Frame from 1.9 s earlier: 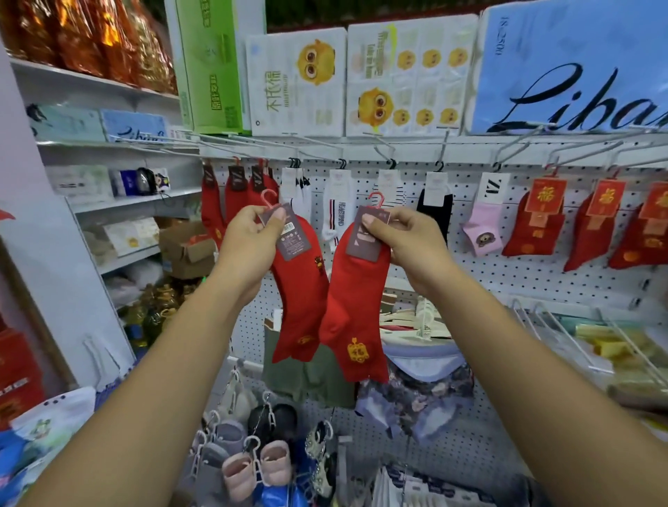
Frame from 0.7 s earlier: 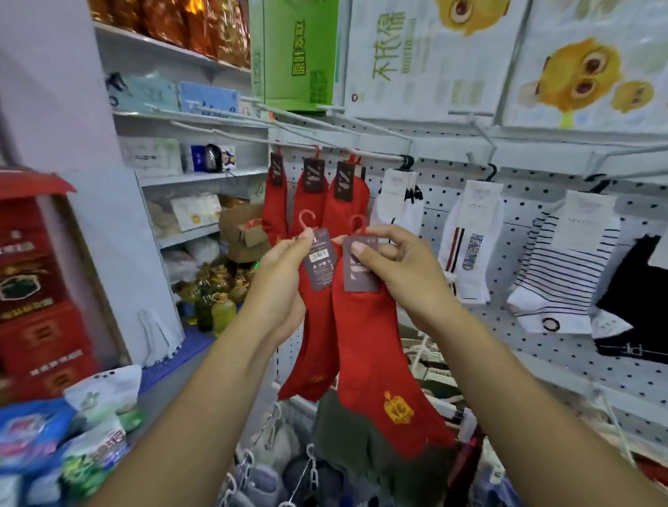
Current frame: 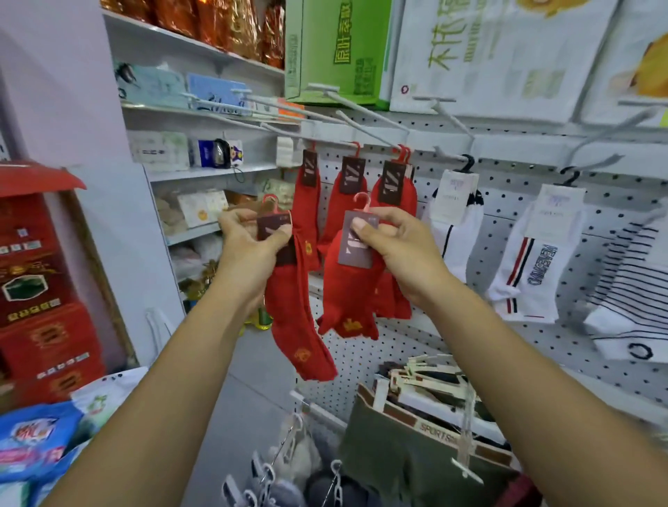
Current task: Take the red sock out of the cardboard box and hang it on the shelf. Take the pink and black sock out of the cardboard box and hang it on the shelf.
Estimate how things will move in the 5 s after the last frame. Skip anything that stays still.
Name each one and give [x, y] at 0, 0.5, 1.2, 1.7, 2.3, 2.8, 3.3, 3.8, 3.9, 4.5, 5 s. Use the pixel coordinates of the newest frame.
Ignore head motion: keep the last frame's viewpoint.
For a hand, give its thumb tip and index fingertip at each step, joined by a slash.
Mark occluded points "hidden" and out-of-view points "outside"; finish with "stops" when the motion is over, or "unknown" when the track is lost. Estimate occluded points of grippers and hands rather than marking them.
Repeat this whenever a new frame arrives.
red sock with gold lantern emblem: [352, 277] [295, 270] [300, 217] [301, 231] [301, 231] [301, 231] [301, 231] [301, 231] [301, 231] [301, 231] hidden
red sock with gold diamond emblem: [291, 298] [244, 284] [245, 283] [263, 275] [339, 293] [339, 222] [346, 225] [337, 226] [337, 226] [337, 226] hidden
left hand: [288, 230]/[258, 219] [224, 213]/[221, 212] [220, 204]/[219, 202] [239, 207]/[243, 210] [320, 208]/[330, 210] [319, 142]/[322, 136] [315, 143]/[319, 138] [299, 169]/[300, 153] [290, 185]/[292, 169] outside outside
right hand: [356, 226]/[359, 218] [296, 199]/[305, 192] [297, 152]/[311, 142] [301, 188]/[313, 181] [330, 230]/[333, 216] [346, 167]/[359, 145] [349, 173]/[357, 148] [351, 186]/[369, 158] [352, 200]/[370, 174] outside outside

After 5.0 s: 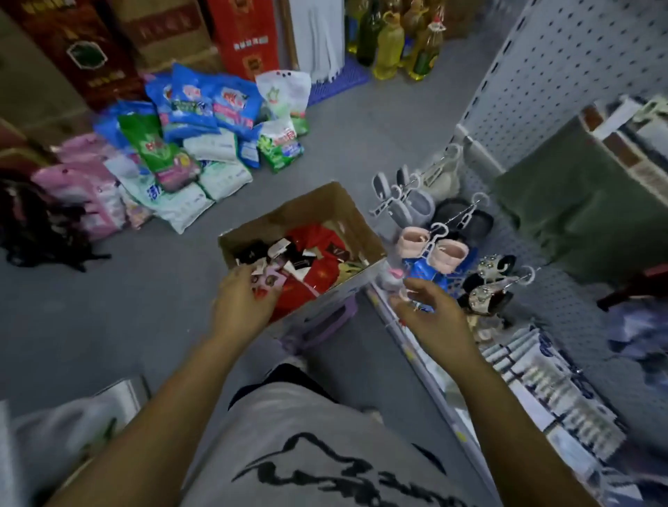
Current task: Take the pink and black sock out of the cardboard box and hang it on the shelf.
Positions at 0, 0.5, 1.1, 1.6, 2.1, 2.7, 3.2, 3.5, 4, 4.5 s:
pink bear sock: [271, 279] [271, 279] [271, 279] [275, 279] [291, 260] [305, 295] [436, 378] outside outside outside
black sock with white label: hidden [294, 253] [294, 253] [285, 260] [296, 230] [336, 265] [504, 430] outside outside outside
left hand: [282, 283]/[264, 280] [232, 267]/[225, 279] [240, 274]/[236, 291] [237, 270]/[234, 287] [268, 219]/[278, 252] [328, 264]/[329, 258] [461, 357]/[468, 353] outside outside outside
right hand: [391, 300]/[399, 285] [281, 268]/[289, 267] [258, 264]/[268, 279] [271, 265]/[276, 270] [295, 237]/[295, 236] [336, 288]/[340, 286] [537, 470]/[556, 464] outside unknown

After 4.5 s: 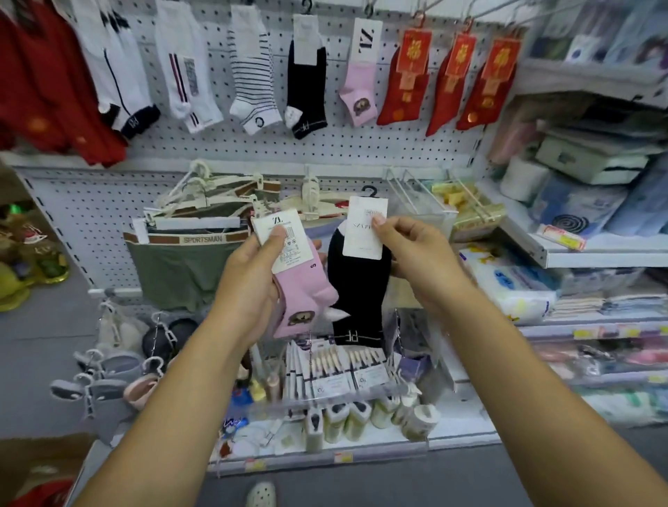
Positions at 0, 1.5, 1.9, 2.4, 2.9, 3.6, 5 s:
pink bear sock: [299, 280] [256, 107] [261, 102] [329, 114] [384, 77] [373, 76] hidden
black sock with white label: [359, 277] [307, 85] [312, 89] [312, 87] [312, 87] [312, 87] hidden
left hand: [282, 232]/[295, 229] [248, 76]/[249, 77] [253, 73]/[260, 77] [329, 76]/[335, 75] [339, 6]/outside [330, 20]/outside outside/[88, 485]
right hand: [375, 216]/[372, 239] [311, 27]/[314, 27] [320, 43]/[326, 44] [349, 80]/[345, 87] [398, 32]/[402, 28] [378, 31]/[381, 32] [188, 453]/[193, 412]

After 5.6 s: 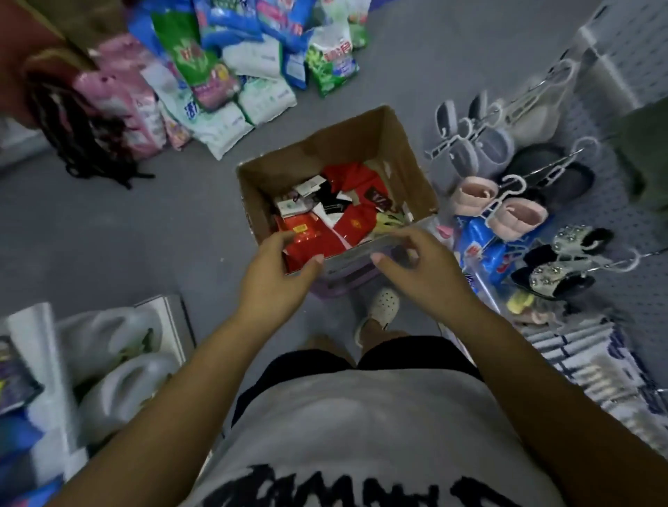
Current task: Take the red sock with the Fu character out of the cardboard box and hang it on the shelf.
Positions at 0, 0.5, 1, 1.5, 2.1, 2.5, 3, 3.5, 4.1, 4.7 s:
red Fu sock with round gold emblem: [308, 240] [308, 240] [308, 240] [310, 244] [312, 221] [305, 158] [281, 213] [361, 380] outside outside
red Fu sock with gold character emblem: hidden hidden hidden [304, 214] [294, 229] [265, 166] [252, 204] [347, 376] outside outside
left hand: [321, 253]/[299, 229] [275, 226]/[257, 234] [261, 227]/[269, 232] [261, 227]/[266, 230] [259, 222]/[256, 227] [247, 128]/[272, 132] [258, 149]/[302, 157] [364, 354]/[372, 365] outside outside
right hand: [375, 255]/[384, 235] [334, 216]/[338, 217] [296, 220]/[311, 221] [304, 238]/[308, 229] [303, 215]/[306, 214] [288, 132]/[305, 128] [285, 163]/[287, 162] [416, 410]/[431, 383] outside outside

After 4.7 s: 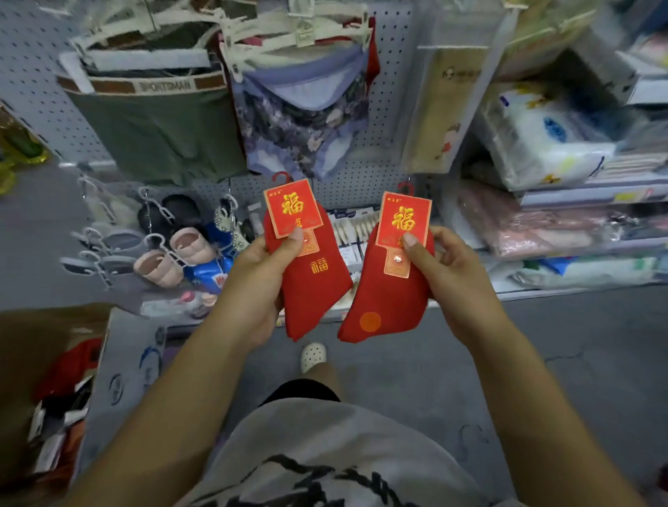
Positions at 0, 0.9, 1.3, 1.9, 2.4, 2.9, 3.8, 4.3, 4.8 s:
red Fu sock with round gold emblem: [392, 270] outside outside outside outside outside outside outside hidden
red Fu sock with gold character emblem: [306, 259] outside outside outside outside outside outside outside hidden
left hand: [301, 232]/[306, 226] outside outside outside outside outside outside outside [145, 272]/[116, 257]
right hand: [407, 235]/[405, 231] outside outside outside outside outside outside outside [209, 247]/[199, 217]

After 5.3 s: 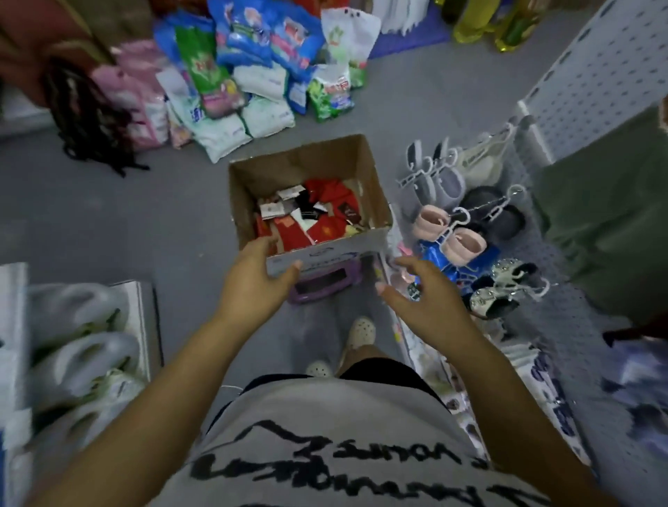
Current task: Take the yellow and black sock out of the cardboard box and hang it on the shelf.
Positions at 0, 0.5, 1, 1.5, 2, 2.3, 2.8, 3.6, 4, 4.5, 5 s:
black sock with white label: [308, 209] [308, 209] [308, 209] [303, 199] [295, 202] [284, 212] [288, 220] [265, 166] [260, 129] [281, 195] [320, 312]
yellow bear sock: hidden hidden [344, 219] [344, 219] [344, 219] [344, 219] [344, 219] [332, 167] [314, 139] [295, 202] [320, 336]
left hand: [298, 262]/[279, 240] [257, 198]/[239, 199] [237, 197]/[234, 206] [237, 195]/[238, 201] [278, 197]/[284, 205] [273, 211]/[278, 217] [278, 221]/[278, 224] [254, 161]/[252, 169] [237, 107]/[216, 108] [272, 189]/[281, 188] [347, 304]/[356, 291]
right hand: [379, 285]/[389, 261] [324, 202]/[330, 200] [290, 197]/[291, 207] [293, 196]/[290, 201] [290, 206]/[290, 219] [328, 208]/[332, 213] [351, 241]/[355, 237] [357, 158]/[351, 162] [349, 125]/[342, 124] [352, 212]/[342, 191] [274, 367]/[329, 332]

